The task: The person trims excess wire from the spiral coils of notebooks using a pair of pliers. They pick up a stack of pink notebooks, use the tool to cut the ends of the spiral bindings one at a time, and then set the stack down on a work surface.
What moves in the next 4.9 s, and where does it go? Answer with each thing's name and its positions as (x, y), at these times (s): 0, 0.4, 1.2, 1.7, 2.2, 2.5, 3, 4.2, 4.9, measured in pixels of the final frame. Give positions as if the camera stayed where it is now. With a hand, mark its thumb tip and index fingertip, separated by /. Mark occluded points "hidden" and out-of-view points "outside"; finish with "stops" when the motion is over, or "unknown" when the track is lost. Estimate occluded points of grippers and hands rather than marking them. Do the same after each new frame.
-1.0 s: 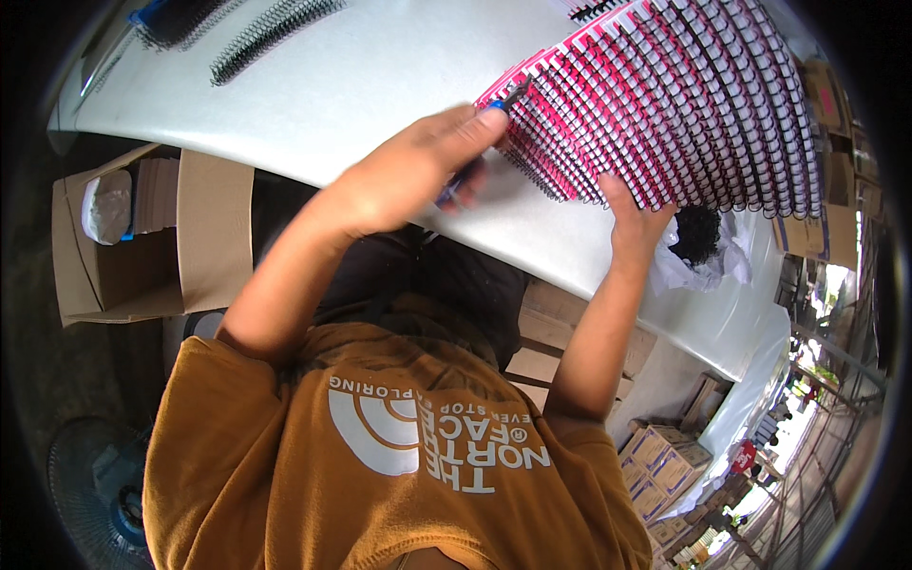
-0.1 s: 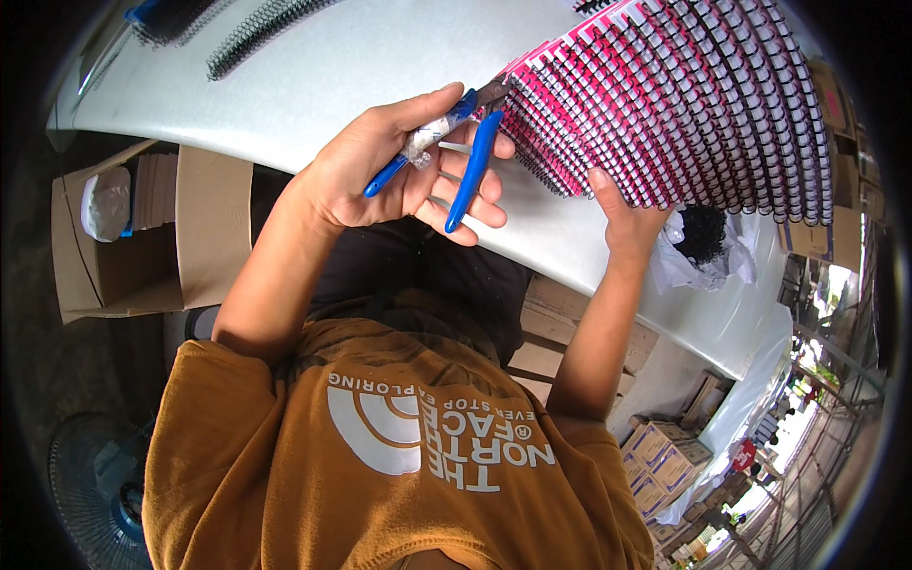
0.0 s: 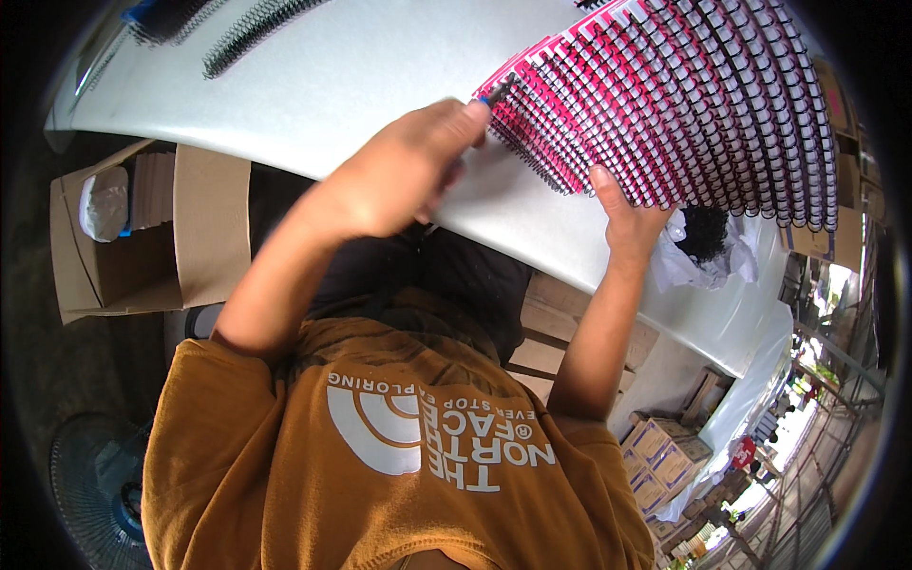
blue-handled cutting pliers: (482, 111) (459, 132) (469, 148) (470, 145) (458, 144) (470, 126) (465, 127) (444, 145) (461, 127)
stack of pink spiral notebooks: (667, 108) (671, 109) (665, 111) (662, 113) (662, 115) (660, 111) (658, 112) (643, 121) (646, 116)
left hand: (474, 102)/(470, 133) (456, 89)/(505, 155) (464, 106)/(509, 161) (460, 102)/(503, 164) (452, 100)/(503, 159) (477, 125)/(469, 156) (478, 129)/(458, 154) (427, 105)/(481, 162) (466, 128)/(441, 153)
right hand: (591, 167)/(643, 128) (587, 173)/(636, 135) (574, 181)/(627, 133) (566, 165)/(610, 127) (562, 172)/(593, 137) (564, 167)/(597, 133) (558, 174)/(589, 139) (534, 165)/(557, 143) (536, 166)/(561, 143)

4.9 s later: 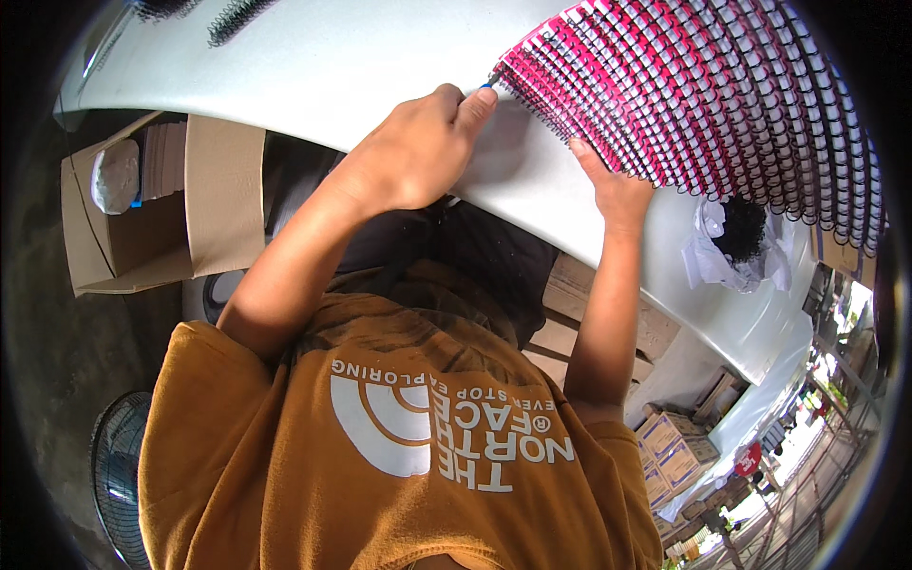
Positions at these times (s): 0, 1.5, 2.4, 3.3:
blue-handled cutting pliers: (483, 91) (457, 128) (394, 55) (223, 6)
stack of pink spiral notebooks: (690, 97) (672, 98) (683, 59) outside
left hand: (489, 94)/(462, 121) (479, 82)/(458, 126) (397, 75)/(364, 50) outside
right hand: (568, 140)/(596, 117) (559, 140)/(590, 112) (559, 150)/(597, 114) (433, 4)/outside

